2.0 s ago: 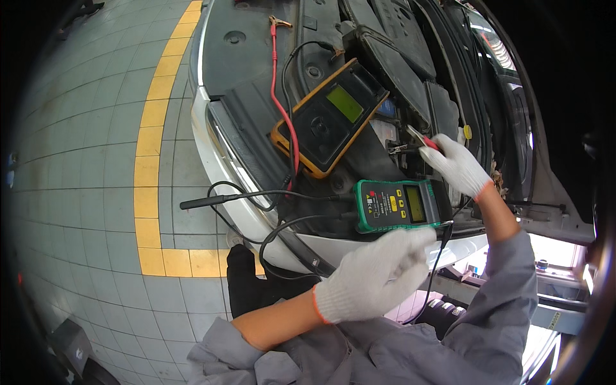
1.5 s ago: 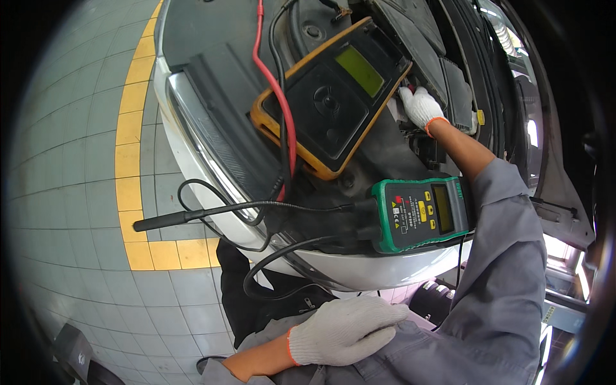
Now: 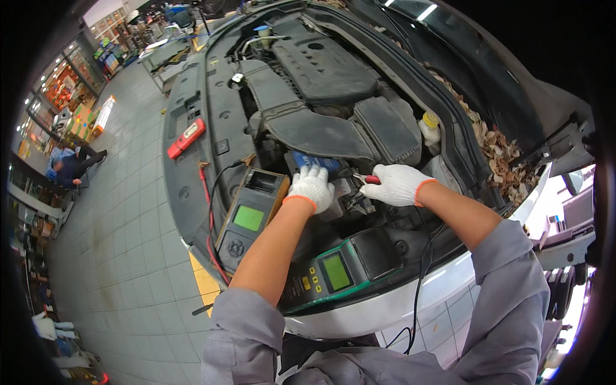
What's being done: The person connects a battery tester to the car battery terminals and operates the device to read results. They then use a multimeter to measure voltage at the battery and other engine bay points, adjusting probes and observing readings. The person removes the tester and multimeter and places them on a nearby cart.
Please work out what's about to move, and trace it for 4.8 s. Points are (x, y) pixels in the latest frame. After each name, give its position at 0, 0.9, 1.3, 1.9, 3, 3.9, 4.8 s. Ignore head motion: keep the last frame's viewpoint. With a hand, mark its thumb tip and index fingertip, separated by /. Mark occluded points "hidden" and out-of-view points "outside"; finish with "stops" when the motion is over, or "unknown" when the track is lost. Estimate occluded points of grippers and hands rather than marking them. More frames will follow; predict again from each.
red battery clamp: (369, 179) (344, 166) hidden hidden hidden hidden hidden
left hand: (331, 185)/(321, 168) (327, 155)/(312, 144) (319, 148)/(306, 139) (324, 152)/(308, 142) (325, 152)/(312, 143) (322, 154)/(310, 144) (332, 186)/(335, 176)
right hand: (363, 189)/(383, 181) (337, 172)/(349, 169) (332, 171)/(344, 171) (333, 170)/(336, 173) (330, 161)/(330, 160) (327, 163)/(330, 162) (427, 115)/(443, 113)

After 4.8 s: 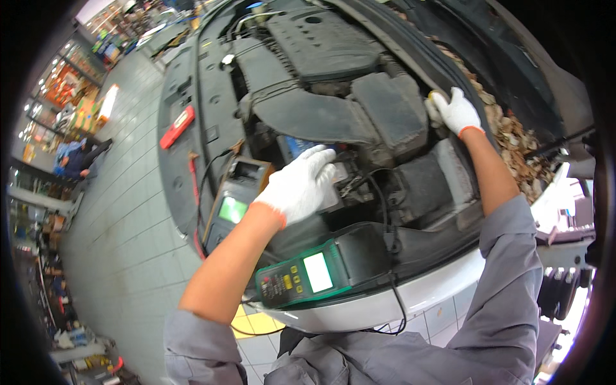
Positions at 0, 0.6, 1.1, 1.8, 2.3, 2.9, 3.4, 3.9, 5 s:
yellow reservoir cap: (431, 97) hidden hidden hidden hidden (433, 96) (432, 97) (450, 99) (431, 191)
left hand: (321, 175)/(326, 163) (187, 313)/(188, 297) (259, 324)/(262, 310) (358, 331)/(377, 322) (360, 324)/(375, 314) (358, 325)/(373, 310) (358, 322)/(372, 308) (358, 319)/(372, 308) (361, 311)/(372, 306)
right hand: (434, 94)/(453, 91) (425, 87)/(440, 95) (426, 83)/(434, 94) (427, 108)/(427, 93) (426, 99)/(435, 92) (430, 104)/(429, 92) (432, 102)/(429, 96) (445, 105)/(445, 91) (437, 198)/(424, 176)

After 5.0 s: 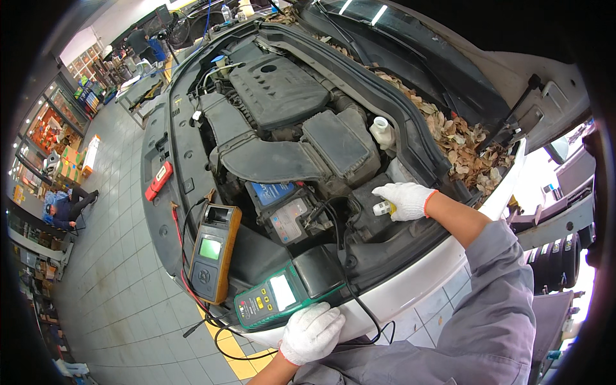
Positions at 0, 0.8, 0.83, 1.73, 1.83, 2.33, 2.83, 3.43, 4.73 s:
green handheld tester: (286, 291) (286, 291) (286, 291) (286, 324) (305, 326) (449, 340) (546, 265) (435, 132) (299, 55)
black flexible tester probe: (192, 330) (192, 330) (192, 330) (190, 340) (184, 325) (215, 257) (449, 185) hidden (385, 114)
left hand: (335, 325)/(342, 318) (336, 326)/(343, 316) (336, 325)/(343, 316) (316, 342)/(314, 329) (323, 348)/(326, 331) (427, 342)/(435, 318) (529, 272)/(534, 247) (450, 190)/(430, 148) (335, 64)/(325, 60)
right hand: (395, 213)/(379, 196) (390, 217)/(373, 180) (392, 216)/(375, 178) (337, 320)/(292, 294) (357, 337)/(319, 315) (457, 351)/(518, 321) (513, 277)/(516, 255) (517, 185)/(510, 117) (381, 92)/(381, 91)

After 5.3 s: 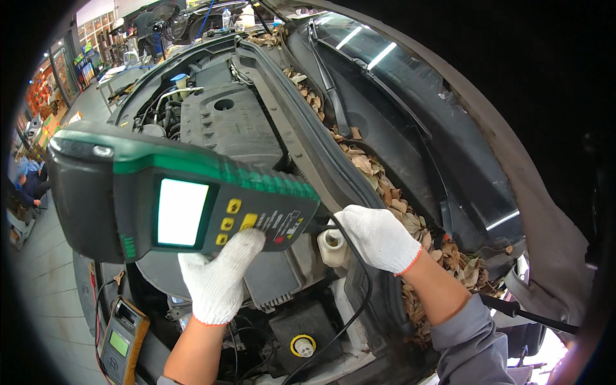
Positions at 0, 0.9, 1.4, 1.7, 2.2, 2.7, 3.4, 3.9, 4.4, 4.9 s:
green handheld tester: (180, 202) (194, 191) (188, 206) (168, 229) (176, 239) (193, 192) (200, 199) stops
black flexible tester probe: (329, 227) (323, 229) (329, 240) (338, 225) (346, 226) (338, 233) (322, 233) stops
left hand: (253, 233)/(231, 203) (240, 213)/(225, 195) (220, 221)/(218, 190) (206, 242)/(215, 201) (202, 248)/(215, 212) (234, 215)/(236, 191) (251, 224)/(235, 197) stops
right hand: (342, 233)/(338, 224) (332, 236)/(327, 227) (332, 227)/(334, 221) (347, 196)/(349, 190) (365, 176)/(360, 169) (347, 214)/(344, 205) (334, 237)/(334, 233) stops

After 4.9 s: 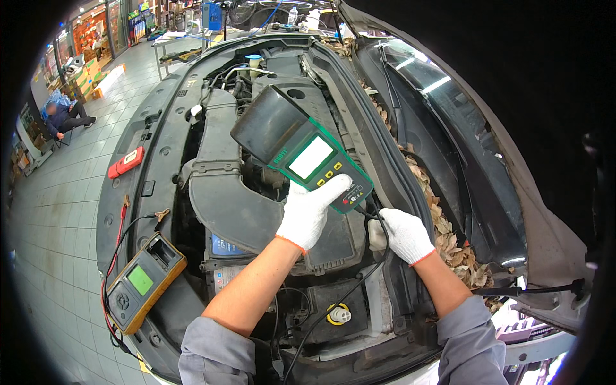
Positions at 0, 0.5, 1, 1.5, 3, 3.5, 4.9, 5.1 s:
green handheld tester: (303, 152) (306, 136) (319, 177) (291, 220) outside outside outside outside
yellow reservoir cap: (338, 315) (338, 315) (338, 315) (338, 315) (382, 219) (392, 200) (382, 214) hidden
black flexible tester probe: (372, 216) (398, 216) (389, 224) (384, 229) (65, 297) (67, 287) (125, 307) (117, 282)
left hand: (343, 182)/(332, 159) (358, 172)/(347, 144) (366, 217)/(356, 192) (337, 246)/(333, 224) outside outside outside/(109, 367) outside/(118, 369)
right hand: (381, 224)/(383, 220) (417, 202)/(413, 193) (407, 225)/(405, 214) (406, 227)/(405, 215) (381, 201)/(384, 211) (379, 198)/(389, 190) (380, 217)/(382, 203) (379, 201)/(388, 197)

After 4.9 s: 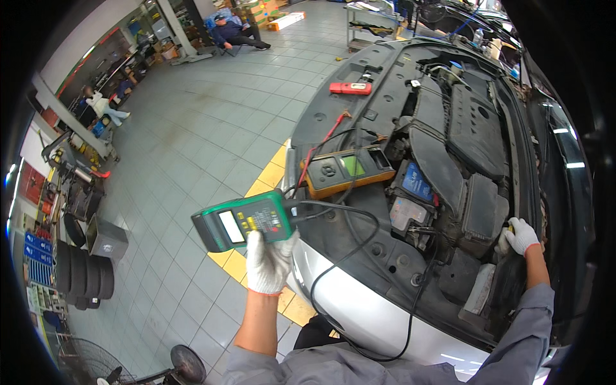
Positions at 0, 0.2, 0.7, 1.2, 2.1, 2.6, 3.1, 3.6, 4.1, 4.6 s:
green handheld tester: (243, 222) (251, 224) (315, 209) (353, 213) (353, 211) (313, 216) (274, 221) (249, 224) (228, 238) (238, 236)
black flexible tester probe: (354, 168) (377, 146) (435, 172) hidden hidden (455, 177) (416, 165) (393, 158) (370, 162) (374, 165)
left hand: (256, 232)/(265, 209) (268, 235)/(280, 213) (352, 232)/(347, 206) (393, 246)/(387, 217) (389, 241)/(386, 218) (331, 234)/(338, 213) (288, 236)/(296, 215) (265, 242)/(276, 219) (241, 255)/(255, 231) (251, 255)/(266, 233)
right hand: (508, 232)/(513, 224) (510, 223)/(516, 225) (510, 213)/(518, 229) (511, 216)/(518, 231) (509, 226)/(520, 222) (507, 226)/(518, 226) (508, 223)/(515, 229) (467, 217)/(471, 210) (431, 233)/(431, 227) (425, 209)/(436, 201)

